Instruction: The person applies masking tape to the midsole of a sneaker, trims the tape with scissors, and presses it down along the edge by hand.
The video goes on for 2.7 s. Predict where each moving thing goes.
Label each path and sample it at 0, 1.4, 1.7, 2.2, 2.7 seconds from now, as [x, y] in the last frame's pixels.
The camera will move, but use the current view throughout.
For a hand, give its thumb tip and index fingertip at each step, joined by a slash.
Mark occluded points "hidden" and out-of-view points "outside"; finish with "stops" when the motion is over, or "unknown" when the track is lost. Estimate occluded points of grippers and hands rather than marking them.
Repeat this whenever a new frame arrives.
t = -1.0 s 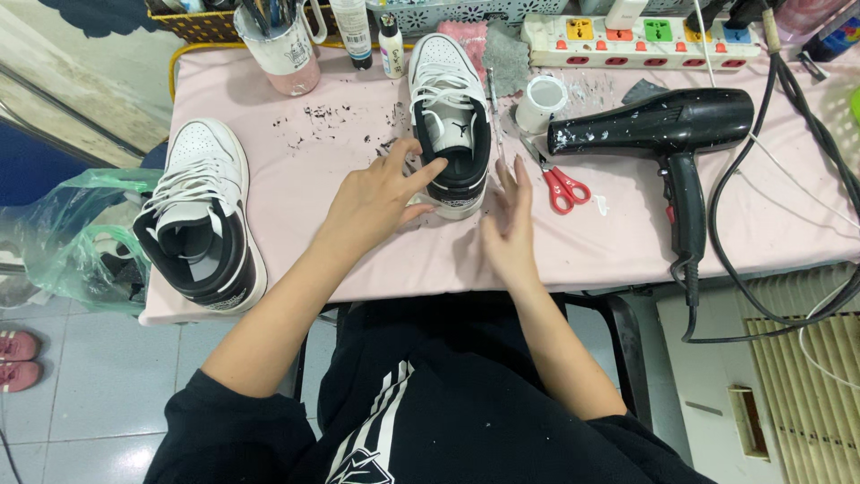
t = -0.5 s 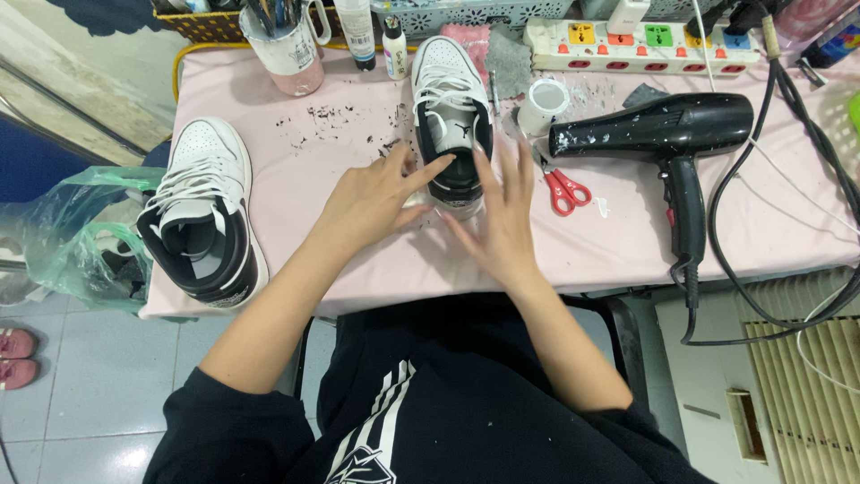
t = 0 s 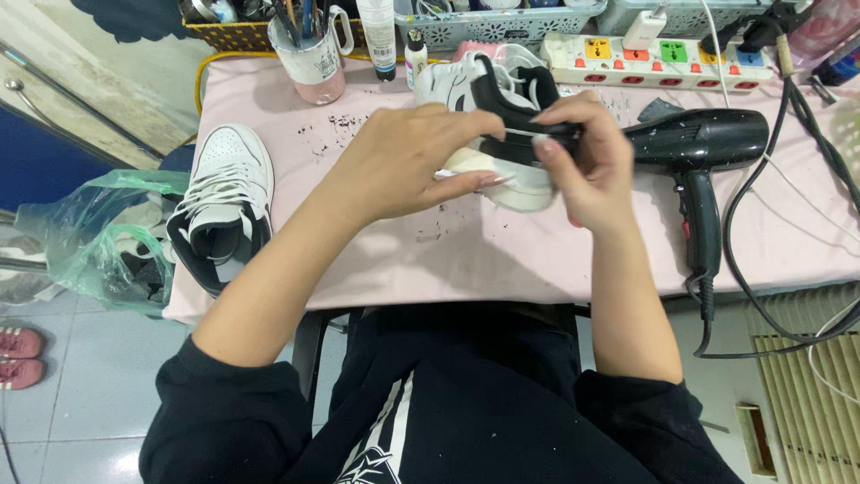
black and white sneaker: [494, 118] [519, 177] stops
roll of masking tape: [465, 164] [443, 192] [438, 181] [432, 155] [435, 181]
left hand: [488, 183]/[491, 129] [465, 216]/[450, 185] [461, 202]/[444, 175] [467, 188]/[475, 159] [485, 195]/[474, 186]
right hand: [542, 144]/[549, 123] [591, 227]/[645, 182] [580, 233]/[636, 184] [573, 230]/[621, 190] [568, 235]/[618, 195]

